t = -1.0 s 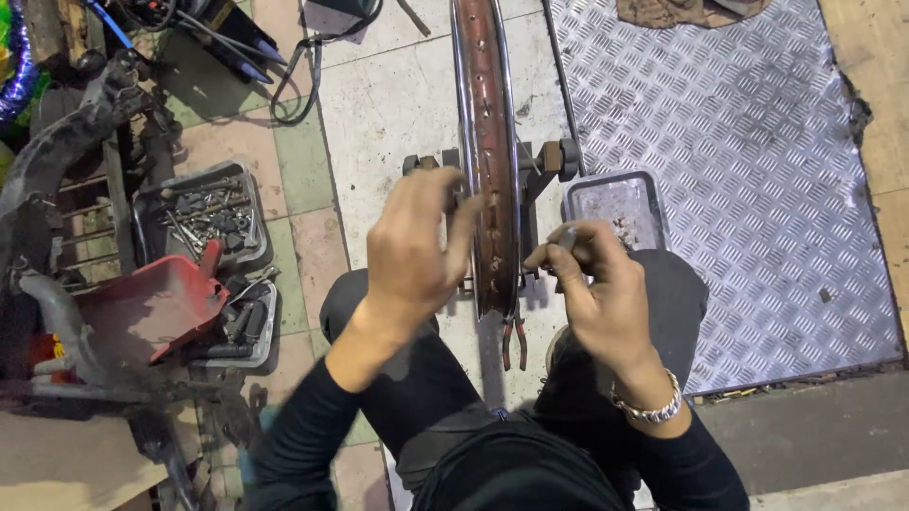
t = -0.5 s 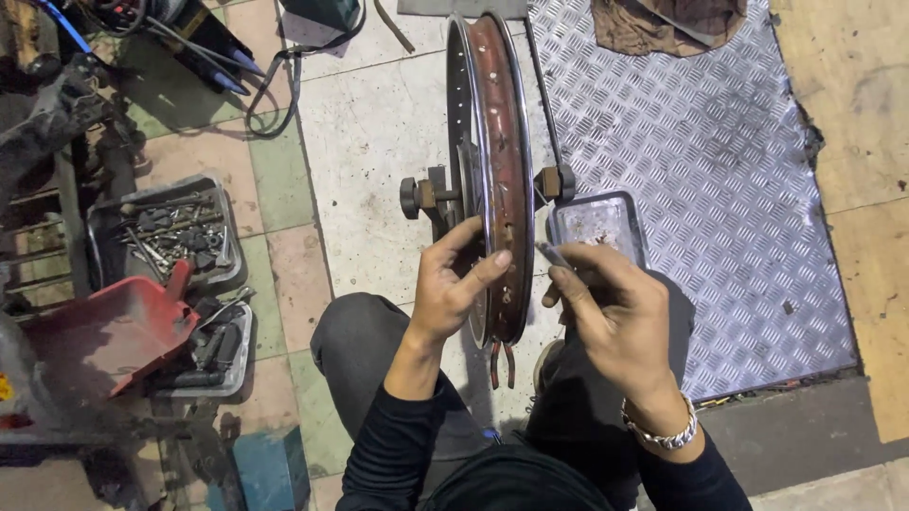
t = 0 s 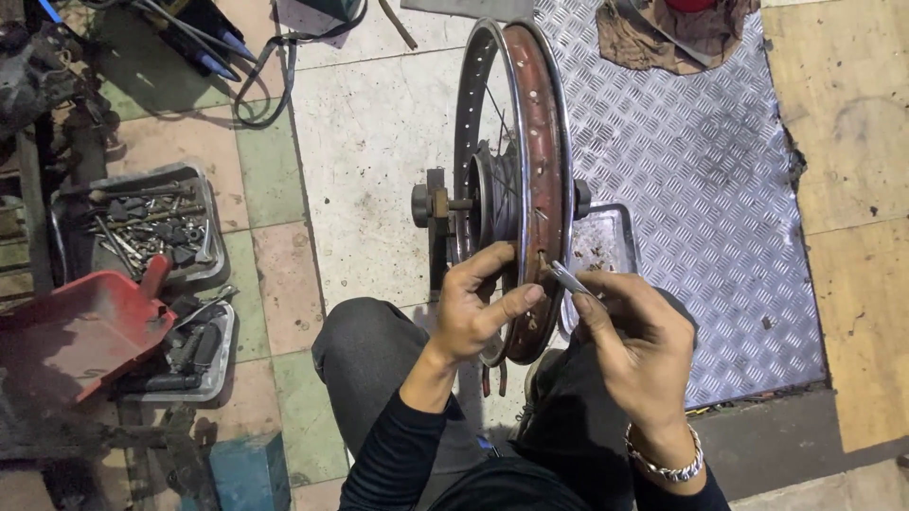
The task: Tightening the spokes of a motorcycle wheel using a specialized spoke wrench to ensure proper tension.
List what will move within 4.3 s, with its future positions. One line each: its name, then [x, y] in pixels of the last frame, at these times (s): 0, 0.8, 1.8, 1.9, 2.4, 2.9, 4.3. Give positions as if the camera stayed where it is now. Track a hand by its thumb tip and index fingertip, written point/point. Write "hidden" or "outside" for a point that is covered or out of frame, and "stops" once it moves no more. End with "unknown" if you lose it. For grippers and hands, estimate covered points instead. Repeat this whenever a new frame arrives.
small silver spoke wrench: [571, 281] [557, 291] [571, 287] [569, 286] [574, 274] hidden [553, 305]
left hand: [537, 289]/[537, 261] [531, 291]/[538, 264] [519, 266]/[520, 246] [519, 243]/[519, 223] [526, 253]/[527, 246] [513, 253]/[517, 246] [531, 255]/[523, 240]
right hand: [578, 297]/[580, 277] [553, 307]/[568, 288] [585, 311]/[596, 296] [583, 309]/[594, 299] [602, 275]/[615, 262] [476, 299]/[459, 286] [547, 346]/[573, 326]

